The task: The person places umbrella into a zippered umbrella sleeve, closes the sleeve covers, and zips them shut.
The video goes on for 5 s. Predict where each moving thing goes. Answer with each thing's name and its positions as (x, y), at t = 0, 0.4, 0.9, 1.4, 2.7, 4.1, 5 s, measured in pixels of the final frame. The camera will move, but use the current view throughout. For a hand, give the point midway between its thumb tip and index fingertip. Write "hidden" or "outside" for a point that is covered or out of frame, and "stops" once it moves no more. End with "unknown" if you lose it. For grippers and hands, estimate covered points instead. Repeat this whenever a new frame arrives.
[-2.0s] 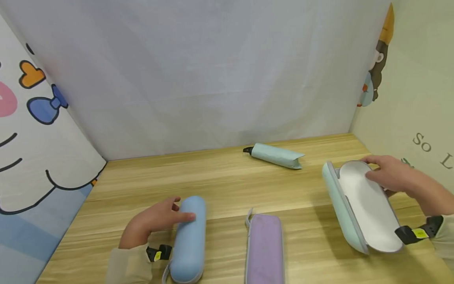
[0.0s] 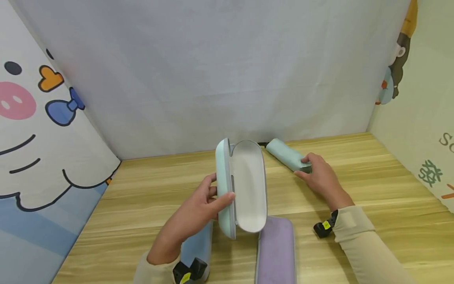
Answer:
mint green zippered umbrella case: (240, 188) (239, 189) (238, 187) (245, 191) (251, 201) (231, 182) (230, 180)
mint green folded umbrella: (287, 155) (292, 156) (300, 164) (306, 157) (264, 200) (243, 177) (241, 176)
left hand: (227, 179) (226, 180) (224, 179) (232, 182) (245, 186) (220, 170) (220, 171)
right hand: (292, 165) (293, 163) (314, 147) (320, 134) (267, 166) (245, 233) (256, 196)

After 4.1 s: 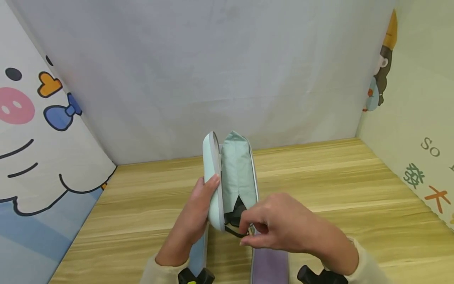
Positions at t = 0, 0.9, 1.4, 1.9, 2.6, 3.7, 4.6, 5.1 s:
mint green zippered umbrella case: (227, 184) (226, 182) (229, 190) (230, 188) (222, 182) (210, 175) (200, 169) (195, 170)
left hand: (216, 173) (216, 173) (226, 176) (217, 170) (218, 170) (210, 175) (199, 167) (205, 170)
right hand: (240, 232) (250, 197) (243, 199) (241, 189) (241, 184) (240, 209) (255, 198) (246, 203)

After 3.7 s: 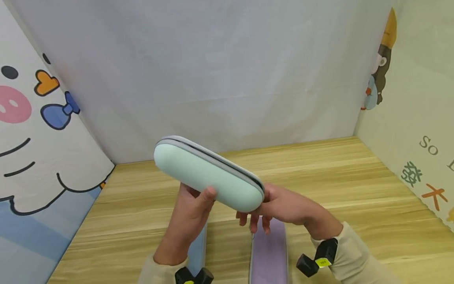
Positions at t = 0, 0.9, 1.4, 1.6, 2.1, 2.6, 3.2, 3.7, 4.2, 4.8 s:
mint green zippered umbrella case: (209, 174) (199, 168) (193, 168) (186, 168) (157, 167) (191, 166) (191, 170) (202, 177) (228, 189) (233, 199)
left hand: (209, 173) (198, 165) (204, 168) (194, 164) (166, 159) (194, 162) (193, 163) (204, 170) (221, 177) (227, 188)
right hand: (239, 207) (254, 196) (244, 201) (245, 200) (226, 201) (229, 201) (236, 203) (242, 194) (254, 177) (267, 163)

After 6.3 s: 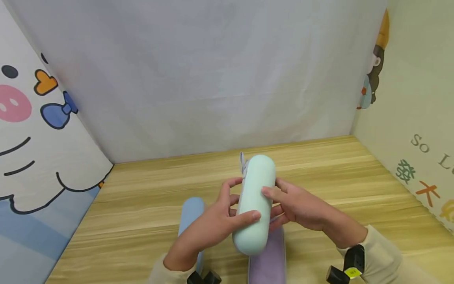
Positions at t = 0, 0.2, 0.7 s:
mint green zippered umbrella case: (255, 204) (266, 206) hidden

